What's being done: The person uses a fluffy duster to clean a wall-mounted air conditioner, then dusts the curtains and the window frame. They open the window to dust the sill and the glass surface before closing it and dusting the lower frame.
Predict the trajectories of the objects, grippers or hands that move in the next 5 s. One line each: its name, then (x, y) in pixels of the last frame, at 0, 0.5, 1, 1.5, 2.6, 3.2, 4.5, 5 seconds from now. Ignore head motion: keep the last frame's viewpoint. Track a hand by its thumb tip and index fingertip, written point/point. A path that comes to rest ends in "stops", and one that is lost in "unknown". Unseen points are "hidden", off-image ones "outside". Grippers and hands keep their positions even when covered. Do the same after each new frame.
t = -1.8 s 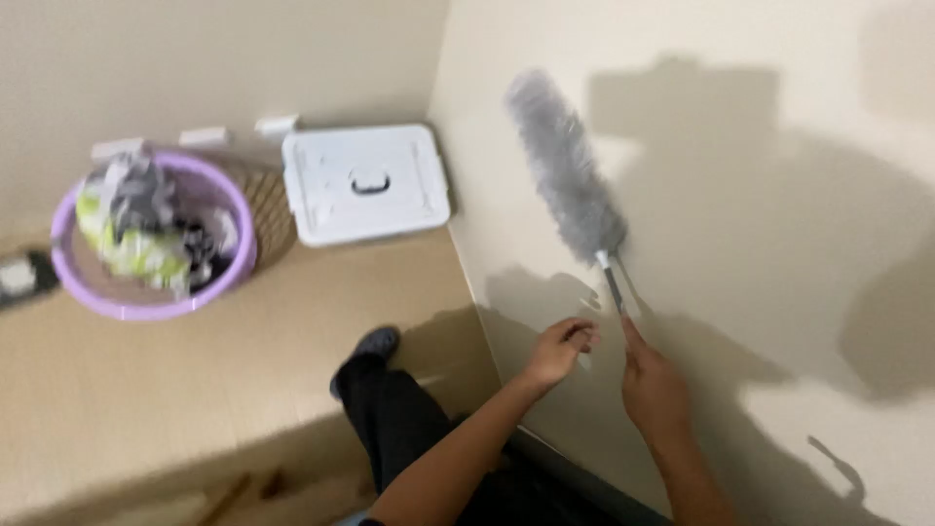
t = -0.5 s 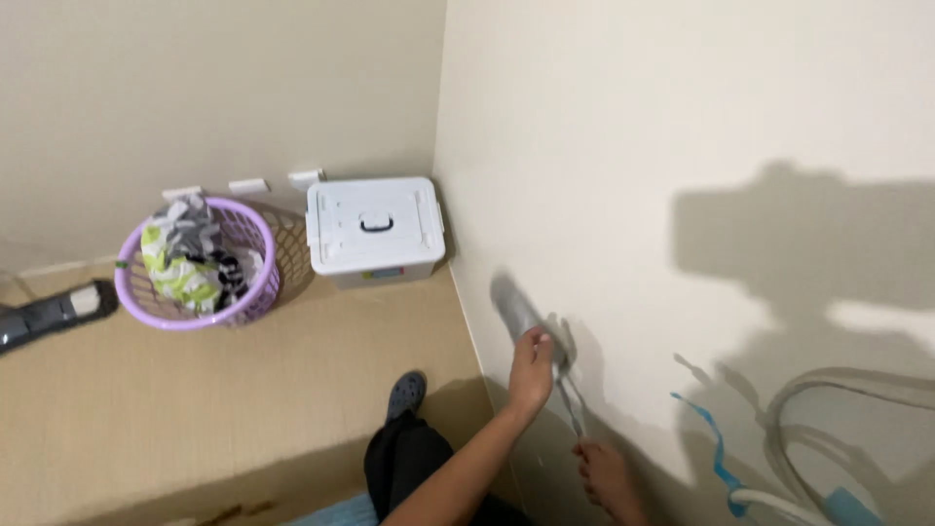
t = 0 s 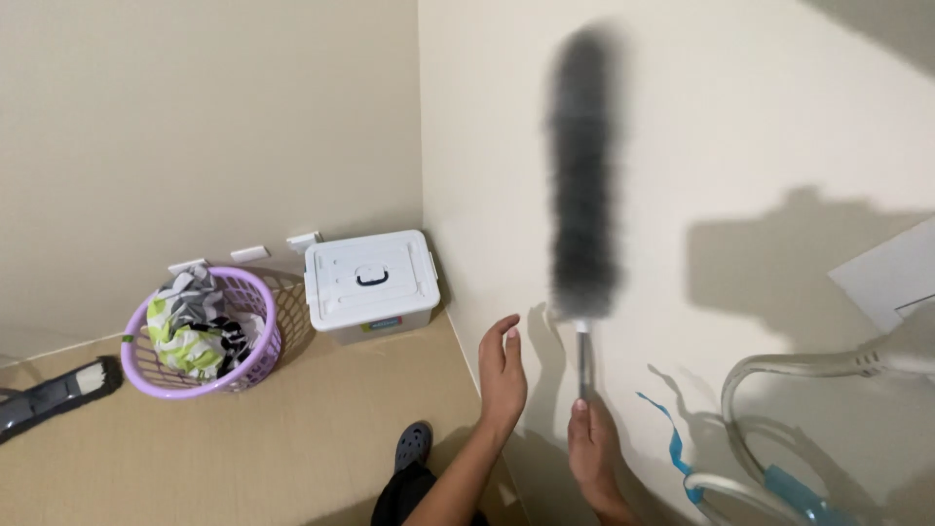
fluffy grey duster: (584, 205) (590, 95) (551, 71) outside outside outside (564, 210) (566, 214)
left hand: (512, 334)/(516, 321) (505, 327)/(508, 316) (450, 276)/(453, 262) (351, 147)/(353, 127) outside outside (466, 258)/(485, 258) unknown
right hand: (586, 397)/(575, 422) (564, 293)/(548, 320) (515, 242)/(498, 269) (500, 57)/(480, 87) outside outside (549, 232)/(599, 225) outside

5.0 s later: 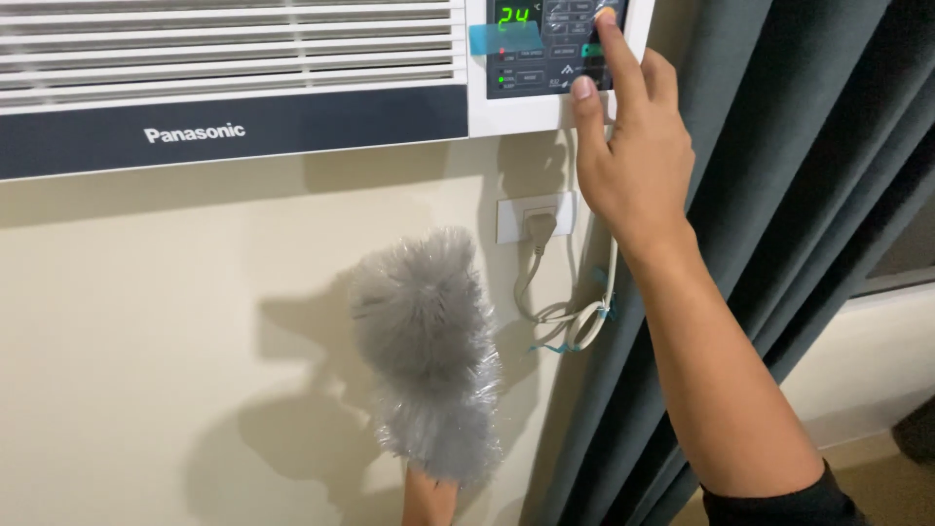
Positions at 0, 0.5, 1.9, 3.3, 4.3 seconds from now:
fluffy grey duster: (441, 361) (466, 352) (626, 30) (656, 45) (607, 24)
right hand: (582, 88)/(609, 18) (575, 109)/(609, 33) (607, 189)/(631, 141) (618, 223)/(640, 177) (609, 205)/(630, 160)

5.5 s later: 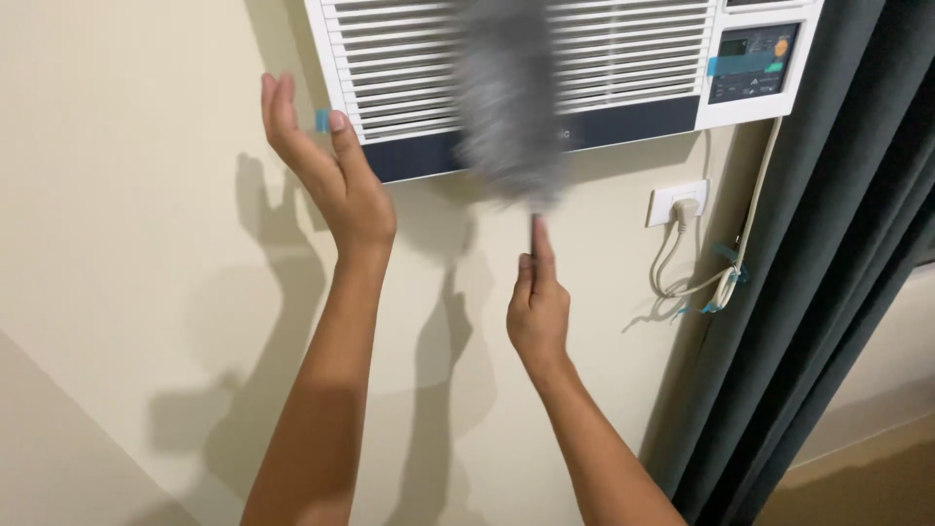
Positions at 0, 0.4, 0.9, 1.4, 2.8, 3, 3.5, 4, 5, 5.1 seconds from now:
fluffy grey duster: (510, 99) (619, 92) (480, 51) (424, 28) (501, 82) (512, 78) (460, 78) (615, 48) (703, 86) (727, 82)
left hand: (337, 119)/(292, 83) (326, 127)/(293, 75) (364, 122)/(319, 56) (391, 91)/(332, 28) (474, 135)/(424, 59) (472, 137)/(423, 60) (453, 144)/(415, 72) (466, 160)/(417, 56) (569, 119)/(524, 64) (608, 123)/(572, 66)
right hand: (515, 266)/(533, 224) (549, 265)/(573, 228) (475, 232)/(488, 179) (483, 184)/(493, 133) (487, 223)/(497, 180) (496, 216)/(510, 177) (529, 209)/(532, 167) (565, 184)/(584, 134) (703, 225)/(719, 180) (712, 220)/(731, 174)

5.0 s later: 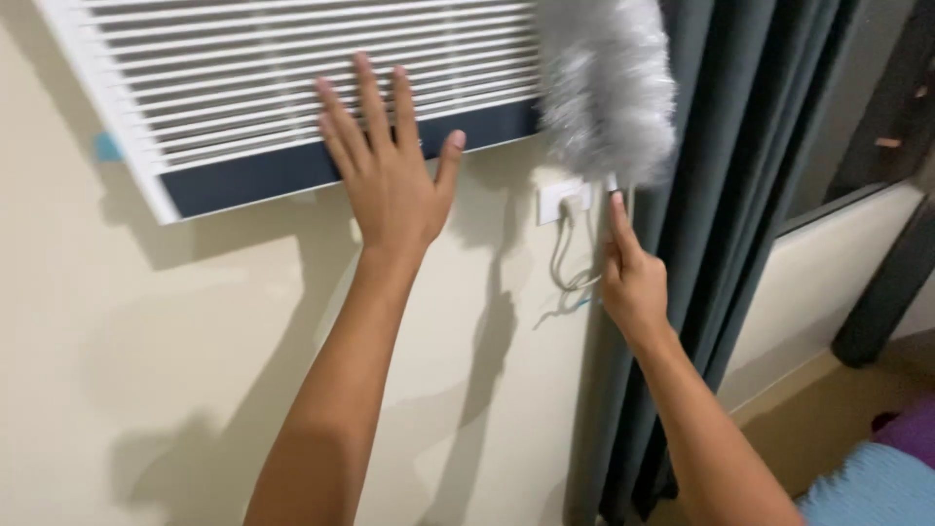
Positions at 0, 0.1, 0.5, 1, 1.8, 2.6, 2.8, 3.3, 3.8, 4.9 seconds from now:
fluffy grey duster: (611, 91) (635, 86) (617, 85) (585, 83) (604, 83) (579, 110) (607, 87) (629, 84) (587, 96) (568, 144)
left hand: (458, 131)/(396, 65) (506, 135)/(458, 68) (559, 103)/(550, 33) (529, 109)/(528, 41) (524, 111)/(525, 47) (512, 100)/(512, 67) (531, 97)/(520, 58) (531, 87)/(515, 30) (508, 122)/(504, 59) (502, 92)/(513, 45)
right hand: (619, 241)/(632, 194) (629, 235)/(644, 188) (640, 237)/(654, 195) (612, 228)/(621, 185) (612, 220)/(621, 179) (596, 260)/(603, 220) (585, 245)/(596, 202) (606, 225)/(621, 187) (589, 248)/(596, 208) (592, 311)/(595, 274)

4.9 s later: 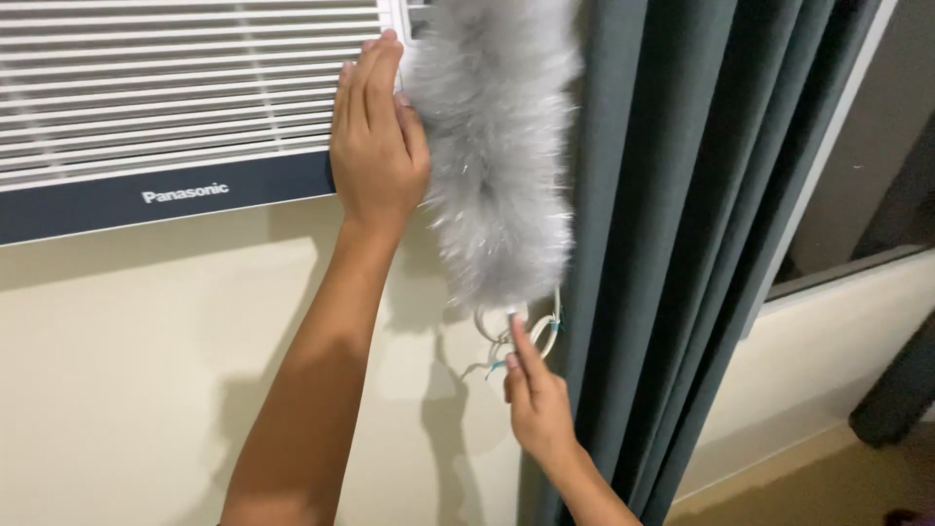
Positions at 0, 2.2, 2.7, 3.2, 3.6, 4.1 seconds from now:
fluffy grey duster: (500, 168) (537, 360) (565, 305) (568, 229) (582, 154) (549, 84)
left hand: (390, 108)/(390, 54) (529, 141)/(493, 87) (472, 142)/(453, 89) (467, 134)/(464, 92) (464, 135)/(460, 91) (461, 137)/(450, 102)
right hand: (515, 364)/(522, 321) (561, 518)/(557, 498) (580, 480)/(578, 459) (565, 423)/(559, 398) (571, 343)/(571, 316) (529, 234)/(545, 176)

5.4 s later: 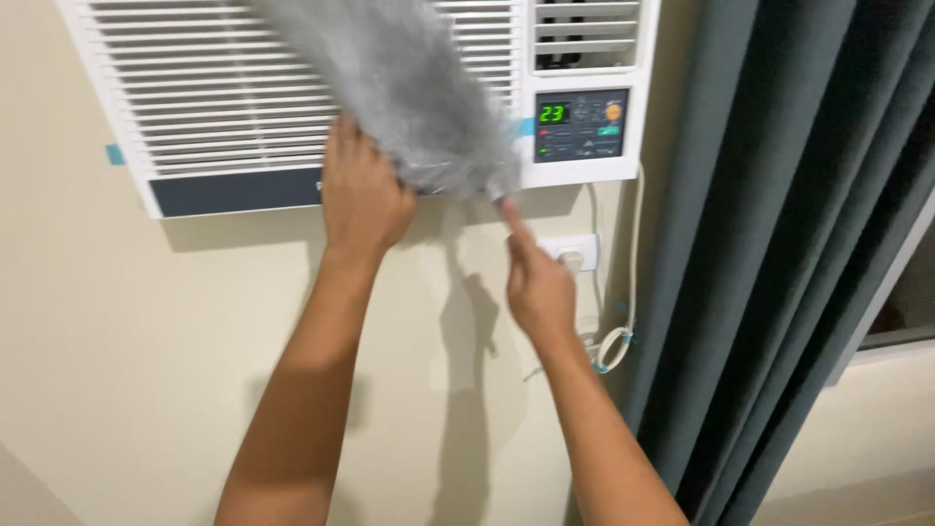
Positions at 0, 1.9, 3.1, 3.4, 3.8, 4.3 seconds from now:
fluffy grey duster: (402, 95) outside (928, 399) (740, 509) (832, 500) outside
dark grey-teal curtain: (760, 263) (760, 263) (722, 286) (683, 311) (671, 325) (638, 340)
left hand: (408, 159)/(389, 103) (645, 474)/(638, 438) (676, 462)/(687, 439) (642, 516)/(657, 496) (650, 507)/(644, 494) (628, 508)/(617, 508)
right hand: (508, 248)/(510, 202) outside (767, 448)/(744, 453) outside outside outside

